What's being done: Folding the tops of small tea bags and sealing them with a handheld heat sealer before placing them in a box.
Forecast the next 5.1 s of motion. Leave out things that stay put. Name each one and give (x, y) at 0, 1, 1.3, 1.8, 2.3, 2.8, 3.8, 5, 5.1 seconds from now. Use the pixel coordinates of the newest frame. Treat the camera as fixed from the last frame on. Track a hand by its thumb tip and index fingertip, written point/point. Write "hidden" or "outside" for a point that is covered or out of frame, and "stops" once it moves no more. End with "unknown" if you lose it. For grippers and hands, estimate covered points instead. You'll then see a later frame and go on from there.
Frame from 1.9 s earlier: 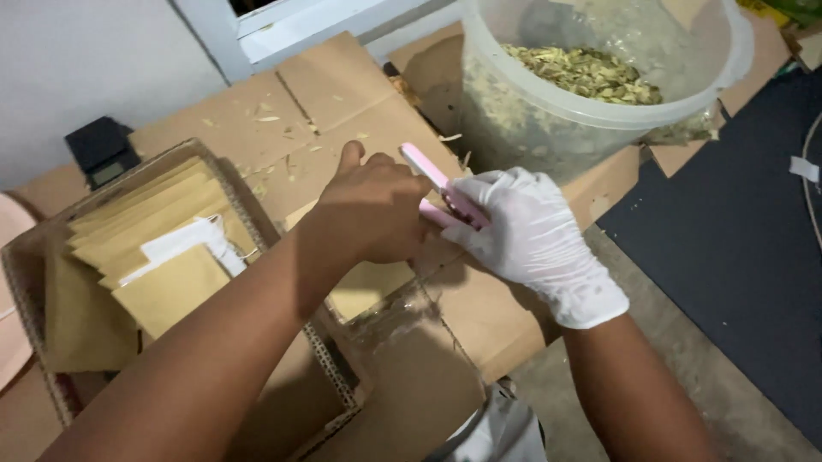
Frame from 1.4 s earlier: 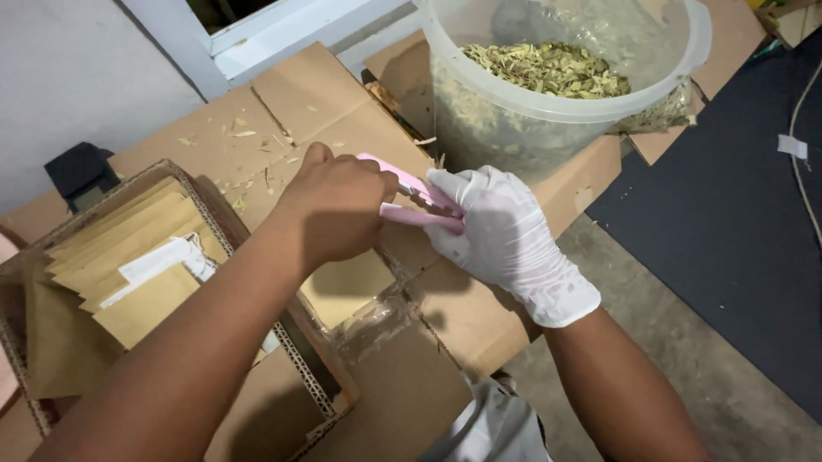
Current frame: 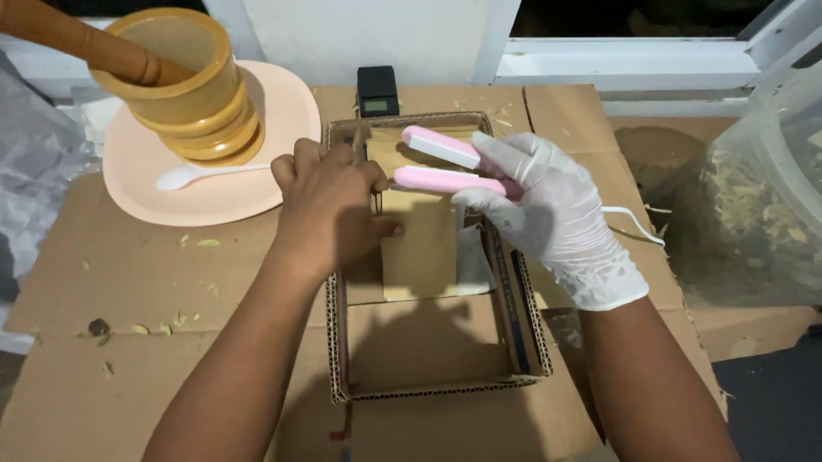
pink handheld heat sealer: (460, 167) (453, 192) (455, 193) (464, 187) (468, 183) (458, 194) (455, 189) (456, 203) (457, 203)
brown paper tea sachet: (420, 241) (431, 225) (435, 231) (446, 227) (447, 222) (435, 227) (433, 224) (439, 231) (440, 234)
left hand: (401, 230)/(383, 196) (410, 222)/(373, 183) (383, 247)/(386, 190) (368, 255)/(400, 147) (399, 250)/(399, 144) (415, 219)/(410, 231) (432, 206)/(430, 181) (446, 237)/(433, 204) (443, 236)/(434, 202)
right hand: (466, 195)/(475, 141) (465, 214)/(471, 174) (469, 211)/(474, 174) (481, 203)/(486, 171) (483, 197)/(488, 165) (472, 211)/(476, 174) (476, 205)/(474, 168) (453, 199)/(455, 213) (455, 198)/(465, 217)

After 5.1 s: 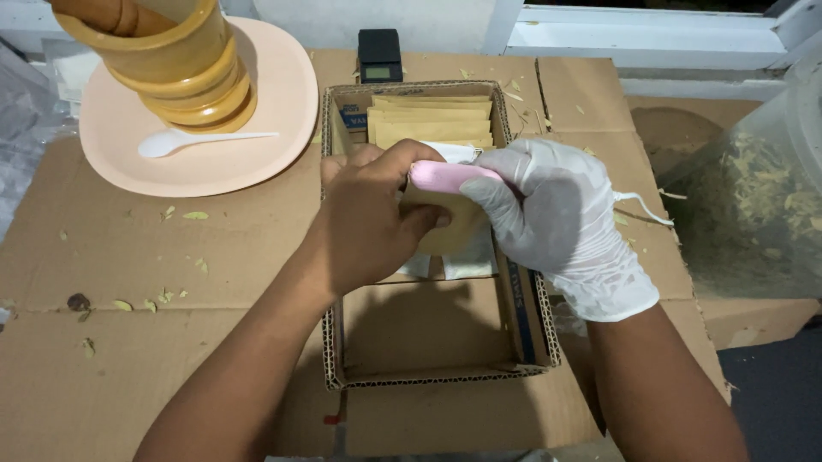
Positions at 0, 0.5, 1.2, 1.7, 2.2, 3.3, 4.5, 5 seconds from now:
left hand: (447, 216)/(439, 179) (450, 213)/(441, 165) (449, 200)/(444, 157) (465, 227)/(440, 150) (463, 215)/(452, 165) (454, 209)/(444, 180) stops
right hand: (464, 174)/(472, 196) (479, 178)/(484, 199) (473, 175)/(437, 167) (477, 170)/(478, 184) (488, 170)/(456, 162) (478, 174)/(469, 184) stops

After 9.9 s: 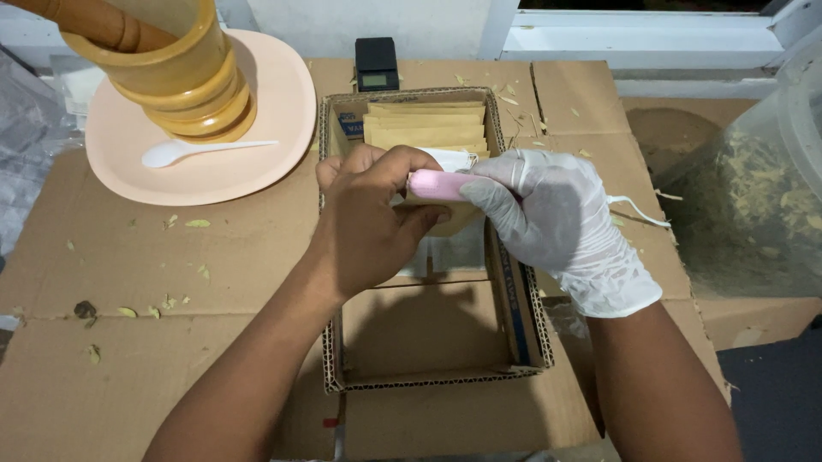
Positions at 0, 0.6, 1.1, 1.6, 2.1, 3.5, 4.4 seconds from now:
left hand: (444, 213)/(435, 183) (442, 211)/(436, 186) (441, 212)/(435, 186) (443, 214)/(435, 187) (443, 211)/(436, 187) (446, 211)/(437, 186) (425, 219)/(411, 171)
right hand: (467, 180)/(459, 186) (468, 180)/(464, 191) (466, 180)/(459, 189) (466, 181)/(457, 185) (464, 181)/(465, 198) (461, 181)/(474, 201) (454, 183)/(457, 175)

